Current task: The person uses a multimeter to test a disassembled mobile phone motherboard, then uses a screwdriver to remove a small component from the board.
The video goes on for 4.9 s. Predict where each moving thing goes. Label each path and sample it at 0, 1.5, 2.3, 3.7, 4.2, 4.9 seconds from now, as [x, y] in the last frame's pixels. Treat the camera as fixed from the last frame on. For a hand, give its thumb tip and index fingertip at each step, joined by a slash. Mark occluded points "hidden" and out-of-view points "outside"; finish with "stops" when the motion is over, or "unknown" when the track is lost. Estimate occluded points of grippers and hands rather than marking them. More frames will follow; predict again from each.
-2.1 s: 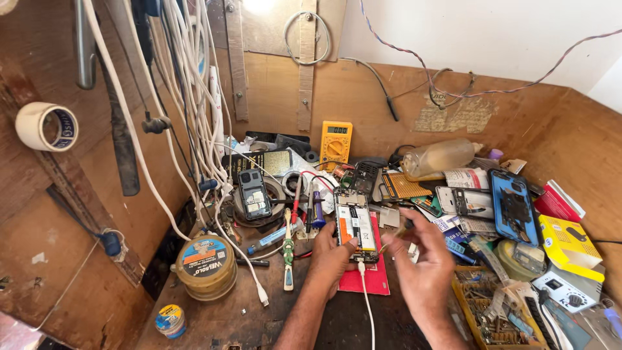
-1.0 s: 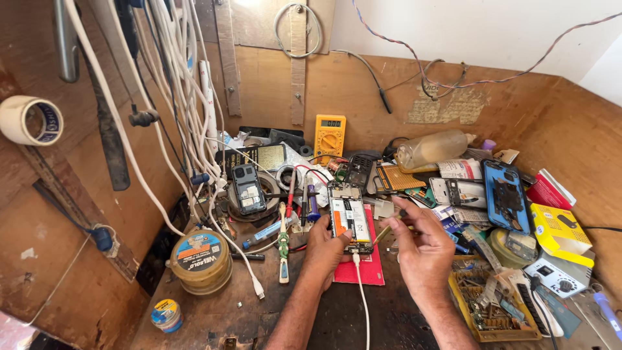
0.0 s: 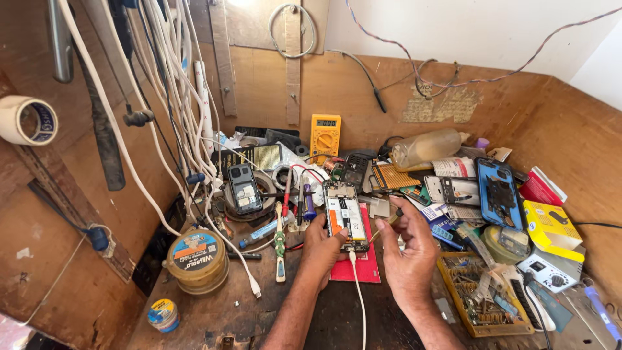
yellow screwdriver with black cap: [384, 227] [369, 238] [395, 239] [358, 234] [360, 233] [386, 240]
left hand: [345, 231]/[330, 212] [348, 231]/[343, 215] stops
right hand: [380, 224]/[395, 196] [374, 250]/[376, 242] [386, 245]/[390, 233] [350, 239]/[353, 234] [350, 237]/[351, 235] [367, 253]/[373, 240]

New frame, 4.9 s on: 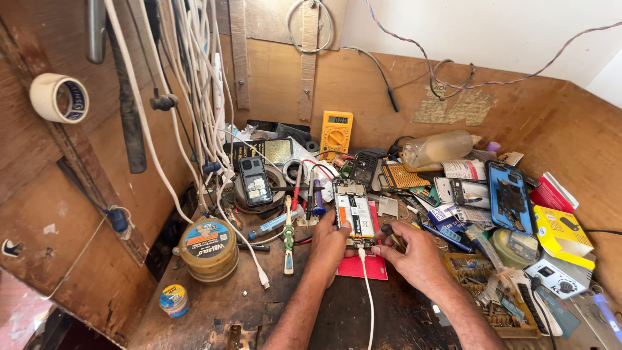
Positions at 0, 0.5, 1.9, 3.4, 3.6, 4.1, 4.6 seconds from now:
yellow screwdriver with black cap: [395, 239] [393, 238] [398, 233] [370, 233] [370, 233] [381, 261] [413, 265]
right hand: [375, 251]/[382, 238] [378, 242]/[383, 240] [389, 237]/[388, 229] [360, 257]/[367, 244] [360, 255]/[366, 241] [358, 265]/[370, 266] [386, 257]/[389, 264]

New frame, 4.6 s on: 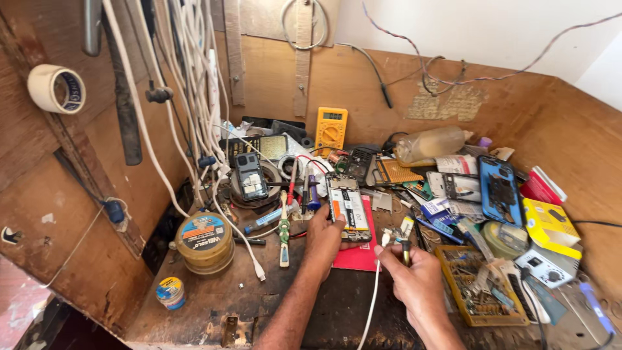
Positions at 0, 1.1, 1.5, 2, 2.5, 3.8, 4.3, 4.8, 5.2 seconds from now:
opened smartphone with white and orange battery: [349, 209] [350, 178] [363, 176] [362, 170] stops
yellow screwdriver with black cap: [406, 256] [398, 223] [398, 220] [400, 220] [401, 223] [394, 219] stops
white charging cable: [375, 292] [387, 250] [386, 247] [385, 255] [384, 258] stops
small circuit board: [388, 232] [385, 199] [385, 199] [380, 198] [375, 202] [367, 203] [366, 204] stops
left hand: [342, 216]/[347, 205] [342, 183]/[342, 175] [357, 174]/[360, 174] [352, 182]/[345, 178] [364, 198]/[368, 197] [357, 203]/[361, 198] [356, 200]/[363, 201] [361, 211]/[364, 198] [361, 211]/[363, 199]
right hand: [380, 248]/[383, 255] [383, 219]/[383, 219] [383, 217]/[383, 216] [381, 218]/[380, 218] [379, 221]/[379, 221] [377, 218]/[375, 217] stops

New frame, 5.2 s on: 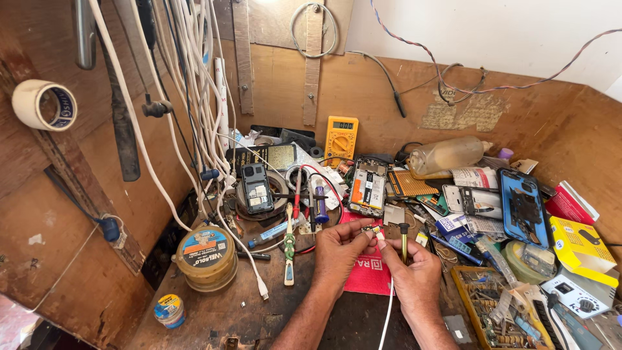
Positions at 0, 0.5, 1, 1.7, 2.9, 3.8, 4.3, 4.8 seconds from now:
yellow screwdriver with black cap: [404, 244] [404, 244] [404, 244] [405, 245] [405, 243] [414, 232] [413, 239] [413, 239]
white charging cable: [392, 292] [391, 292] [390, 290] [391, 291] [389, 292] [380, 287] stops
left hand: [369, 234]/[371, 220] [370, 234]/[371, 220] [357, 220]/[371, 220] [353, 218]/[370, 224] [363, 226]/[371, 228] stops
right hand: [383, 244]/[382, 243] [383, 245]/[381, 243] [383, 243]/[383, 243] [384, 244]/[382, 245] [383, 244]/[382, 241] [419, 226]/[408, 226] [396, 234]/[398, 232] [396, 234]/[397, 233]

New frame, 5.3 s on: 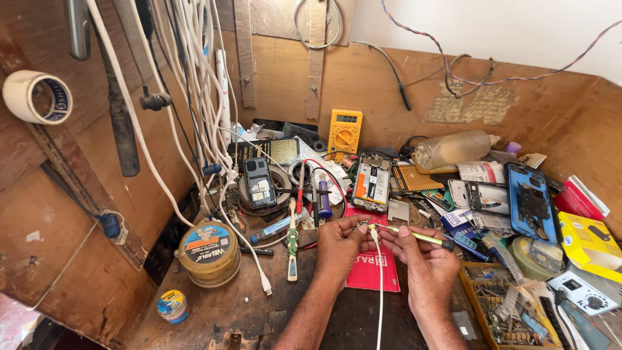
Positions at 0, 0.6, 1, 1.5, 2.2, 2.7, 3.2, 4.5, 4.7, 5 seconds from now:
yellow screwdriver with black cap: [421, 236] [418, 237] [418, 237] [419, 236] [417, 235] [406, 221] [401, 223] [391, 224] [390, 224] [399, 227]
right hand: [405, 231]/[403, 228] [402, 233]/[402, 231] [402, 232]/[401, 231] [405, 231]/[401, 230] [409, 232]/[402, 232] [390, 227]/[386, 227] [385, 228]/[384, 228] [382, 231]/[384, 231] [383, 233]/[384, 235] [386, 233]/[387, 236]

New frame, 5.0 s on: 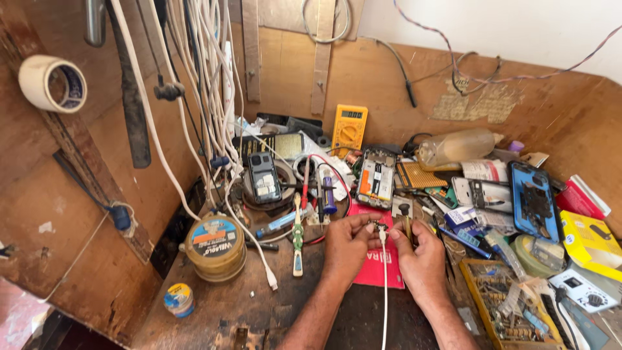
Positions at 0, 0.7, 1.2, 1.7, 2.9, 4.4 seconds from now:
yellow screwdriver with black cap: [406, 225] [417, 222] [422, 226] [427, 228] [407, 249] [421, 257]
white charging cable: [386, 290] [385, 288] [385, 290] [388, 292] [389, 293] [398, 321]
left hand: [372, 226]/[380, 217] [371, 225]/[379, 216] [373, 224]/[382, 215] [371, 228]/[379, 216] [373, 226]/[378, 218] [398, 231]/[393, 236]
right hand: [394, 230]/[394, 233] [401, 230]/[399, 231] [401, 231]/[401, 230] [406, 229]/[403, 223] [384, 250]/[381, 256] [400, 250]/[396, 255]

